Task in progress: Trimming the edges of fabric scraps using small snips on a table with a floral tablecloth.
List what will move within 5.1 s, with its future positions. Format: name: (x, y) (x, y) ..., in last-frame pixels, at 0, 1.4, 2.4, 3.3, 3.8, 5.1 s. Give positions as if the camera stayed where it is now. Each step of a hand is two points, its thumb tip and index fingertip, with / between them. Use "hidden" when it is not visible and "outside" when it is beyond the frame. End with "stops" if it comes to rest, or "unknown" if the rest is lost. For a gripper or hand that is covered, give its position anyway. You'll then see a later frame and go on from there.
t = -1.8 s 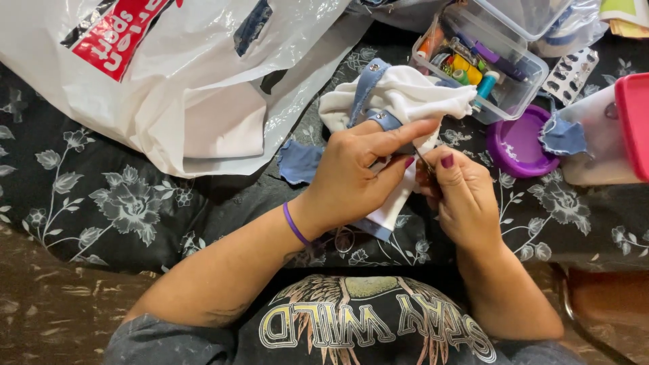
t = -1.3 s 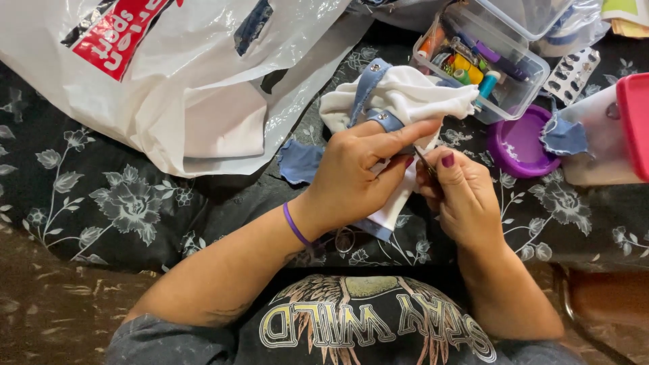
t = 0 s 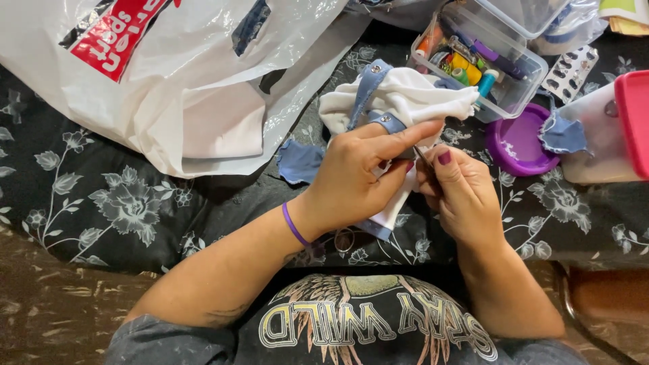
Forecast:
small metal thread snips: (428, 167) (426, 167) (427, 166) (429, 167) (428, 168) (470, 151)
left hand: (407, 165)/(436, 124) (413, 166)/(438, 122) (410, 168)/(440, 119) (408, 171)/(441, 115) (408, 176)/(443, 118) (407, 184)/(448, 125)
right hand: (444, 151)/(422, 174) (442, 153)/(425, 180) (447, 150)/(419, 171) (446, 151)/(422, 166) (445, 149)/(421, 174) (445, 155)/(437, 139)

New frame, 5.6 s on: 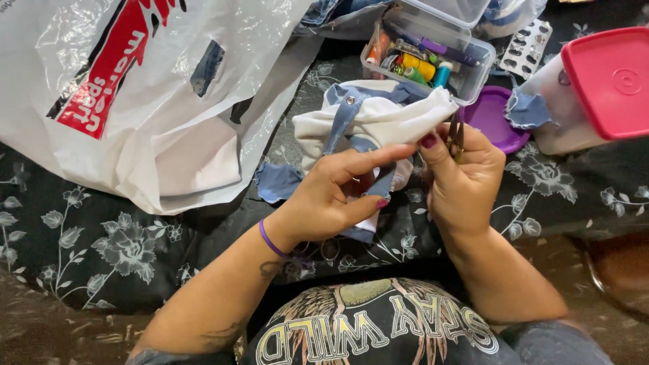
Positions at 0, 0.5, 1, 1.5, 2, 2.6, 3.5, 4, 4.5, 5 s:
white garment with blue denim trim: (373, 131) (362, 124) (359, 123) (360, 125) (361, 124) (363, 126) (364, 125) (365, 126) (360, 122) (359, 125)
small metal thread snips: (456, 137) (415, 153) (392, 165) (388, 165) (392, 163) (390, 164) (390, 164) (388, 164) (401, 162) (426, 141)
left hand: (381, 199)/(410, 150) (372, 185)/(383, 130) (369, 187)/(384, 128) (372, 189)/(388, 128) (375, 193)/(390, 129) (374, 195)/(392, 130) (373, 199)/(389, 128) (377, 200)/(393, 130) (365, 197)/(385, 122) (370, 189)/(383, 116)
right hand: (425, 136)/(431, 126) (442, 129)/(393, 158) (402, 148)/(389, 186) (391, 153)/(391, 192) (398, 149)/(391, 186) (395, 149)/(391, 188) (395, 150)/(394, 187) (392, 150)/(394, 189) (412, 148)/(391, 178) (397, 151)/(395, 153)

